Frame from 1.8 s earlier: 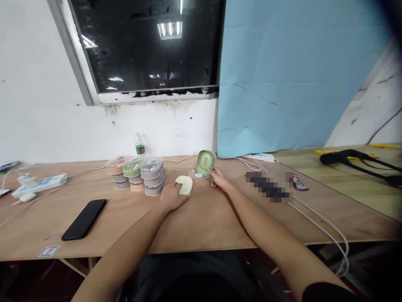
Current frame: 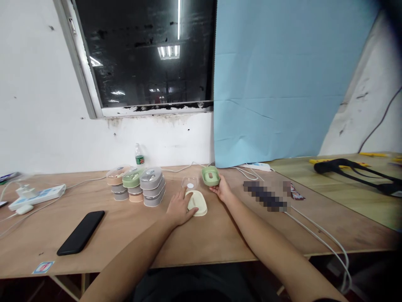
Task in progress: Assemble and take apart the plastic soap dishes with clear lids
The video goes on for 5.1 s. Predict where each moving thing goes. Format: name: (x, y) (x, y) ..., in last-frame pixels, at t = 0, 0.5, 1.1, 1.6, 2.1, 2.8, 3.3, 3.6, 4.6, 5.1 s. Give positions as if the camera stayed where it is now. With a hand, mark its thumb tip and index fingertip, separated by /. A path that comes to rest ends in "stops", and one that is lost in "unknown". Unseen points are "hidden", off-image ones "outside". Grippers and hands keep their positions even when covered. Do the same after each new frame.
green soap dish body: (210, 176) (212, 178) (210, 180) (197, 180) (197, 182) (189, 180) (189, 179) stops
cream soap dish tray: (197, 203) (199, 197) (198, 197) (197, 198) (212, 200) (204, 183) (203, 180) stops
clear soap dish lid: (190, 184) (189, 181) (190, 181) (182, 180) (182, 181) (174, 181) stops
left hand: (198, 209)/(193, 194) (196, 194)/(190, 186) (193, 188)/(190, 179) (193, 188)/(188, 180) (199, 196)/(197, 186) (194, 194)/(188, 182) (195, 196)/(188, 182) (195, 197)/(189, 183) (177, 192)/(177, 182) (161, 182)/(153, 173)
right hand: (218, 174)/(212, 177) (218, 174)/(216, 177) (217, 175)/(216, 181) (201, 187)/(203, 183) (218, 196)/(216, 194) (208, 190)/(210, 184) (211, 185)/(210, 183) (208, 186)/(208, 182) (206, 186)/(206, 178) (206, 187)/(206, 180)

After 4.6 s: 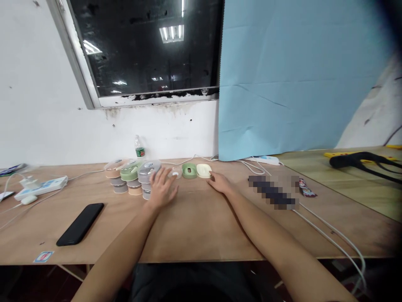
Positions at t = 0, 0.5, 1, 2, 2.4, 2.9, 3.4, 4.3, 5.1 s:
grey soap dish body: (148, 174) (151, 173) (186, 184) (186, 196) (186, 195) (186, 195) (188, 194) (187, 192) (185, 180)
clear soap dish lid: (149, 167) (151, 167) (184, 178) (185, 177) (182, 183) (183, 167) (174, 171) stops
cream soap dish tray: hidden hidden hidden (185, 194) (185, 194) (185, 194) (186, 194) (184, 193) (200, 171)
left hand: (177, 185)/(176, 176) (160, 176)/(151, 166) (188, 194)/(183, 181) (176, 180)/(176, 176) (173, 176)/(173, 173) (168, 174)/(169, 169) (191, 203)/(189, 188) (189, 204)/(184, 185) (180, 181)/(182, 183)
right hand: (208, 179)/(209, 171) (208, 180)/(208, 173) (205, 179)/(209, 174) (194, 180)/(192, 170) (195, 181)/(191, 174) (196, 178)/(193, 175) (177, 171)/(177, 170) (199, 175)/(196, 175) (197, 178)/(196, 181)

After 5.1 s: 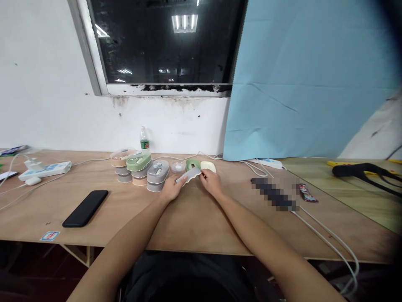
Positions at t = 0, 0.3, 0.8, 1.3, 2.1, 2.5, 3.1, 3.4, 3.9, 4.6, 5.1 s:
grey soap dish body: (189, 175) (183, 171) (192, 179) (195, 184) (196, 187) (195, 188) (195, 187) (195, 188) (195, 189) (195, 189) (192, 178)
cream soap dish tray: (204, 168) (210, 162) (209, 167) (208, 166) (209, 166) (210, 167) (211, 166) (209, 166) stops
left hand: (185, 176)/(186, 178) (181, 174)/(182, 173) (190, 185)/(190, 179) (193, 190)/(192, 183) (194, 193)/(193, 184) (194, 194)/(193, 185) (194, 194)/(193, 185) (195, 194)/(193, 186) (195, 195)/(193, 186) (194, 195)/(192, 186) (184, 178)/(184, 174)
right hand: (201, 174)/(200, 177) (218, 171)/(218, 174) (212, 169)/(209, 172) (211, 175)/(210, 173) (211, 173)/(208, 170) (213, 172)/(214, 171) (217, 169)/(215, 169) (211, 171)/(211, 174) (211, 175)/(212, 177) (210, 174)/(213, 172) (201, 176)/(196, 170)

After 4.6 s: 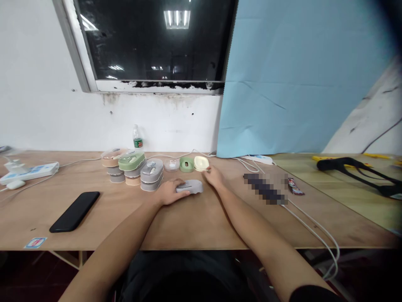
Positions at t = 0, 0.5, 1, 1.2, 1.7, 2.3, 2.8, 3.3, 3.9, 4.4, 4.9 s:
grey soap dish body: (189, 187) (186, 176) (192, 160) (187, 161) stops
grey soap dish body: (151, 173) (151, 173) (151, 173) (151, 173) (145, 173) (154, 170) (154, 169) (161, 168) (181, 185) (176, 175) (180, 186)
clear soap dish lid: (151, 167) (151, 167) (151, 167) (151, 167) (150, 165) (154, 165) (154, 164) (161, 163) (180, 180) (176, 171) (181, 172)
left hand: (188, 192)/(187, 184) (178, 176)/(178, 172) (182, 181)/(180, 170) (184, 182)/(182, 174) (170, 172)/(168, 165) (161, 171)/(156, 165) (161, 171)/(156, 165) (166, 171)/(162, 164) (184, 185)/(181, 177) (177, 176)/(172, 169) (184, 187)/(175, 168)
right hand: (204, 171)/(206, 169) (195, 174)/(190, 168) (195, 167)/(196, 166) (192, 168)/(193, 164) (189, 173)/(189, 168) (189, 166)/(187, 166) (189, 167)/(186, 166) (183, 170)/(182, 161) (188, 169)/(186, 173) (182, 175)/(182, 165) (186, 170)/(185, 164)

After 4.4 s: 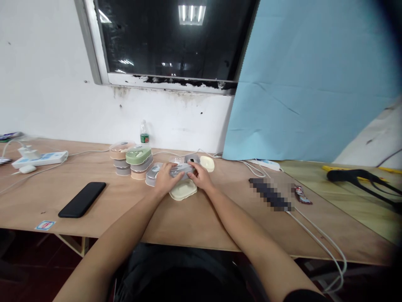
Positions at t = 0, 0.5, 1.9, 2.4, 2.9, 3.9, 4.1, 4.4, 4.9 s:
grey soap dish body: (182, 172) (185, 182) (181, 182) (180, 179) (182, 180) (186, 179) (186, 174) (189, 166) (201, 155)
clear soap dish lid: (182, 168) (186, 169) (177, 158) stops
left hand: (183, 172)/(178, 165) (189, 184)/(182, 164) (178, 185)/(180, 177) (180, 193)/(183, 182) (180, 203)/(183, 179) (183, 199)/(182, 169) (181, 190)/(178, 167) (180, 170)/(179, 164) (184, 181)/(185, 174)
right hand: (188, 172)/(188, 162) (192, 168)/(191, 161) (179, 161)/(175, 159) (185, 165)/(180, 162) (188, 190)/(181, 170) (194, 190)/(183, 171) (195, 183)/(186, 168) (205, 176)/(198, 166) (215, 156)/(208, 162)

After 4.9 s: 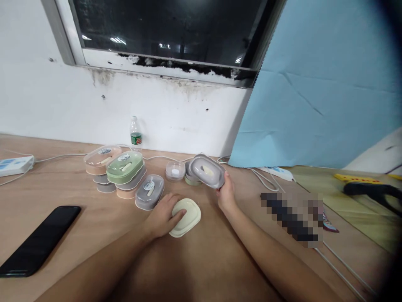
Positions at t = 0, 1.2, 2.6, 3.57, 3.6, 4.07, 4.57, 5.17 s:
grey soap dish body: (207, 171) (195, 167) stops
cream soap dish tray: (185, 217) (197, 186) (223, 170) (211, 170) stops
grey soap dish body with cream tray: (150, 194) (150, 194) (173, 202) (172, 203) (172, 203) (175, 205) (172, 209) (180, 207)
clear soap dish lid: (150, 187) (150, 187) (172, 196) (172, 196) (172, 196) (173, 196) (169, 189) (174, 169)
left hand: (185, 212)/(187, 199) (178, 208)/(180, 186) (175, 205)/(174, 190) (175, 203)/(174, 190) (175, 204)/(174, 189) (176, 203)/(173, 185) (162, 196)/(166, 177) (181, 225)/(179, 195)
right hand: (225, 172)/(215, 179) (211, 187)/(208, 182) (221, 176)/(222, 175) (219, 182)/(219, 172) (219, 182)/(219, 172) (211, 186)/(209, 176) (175, 213)/(167, 210) (176, 177)/(171, 173)

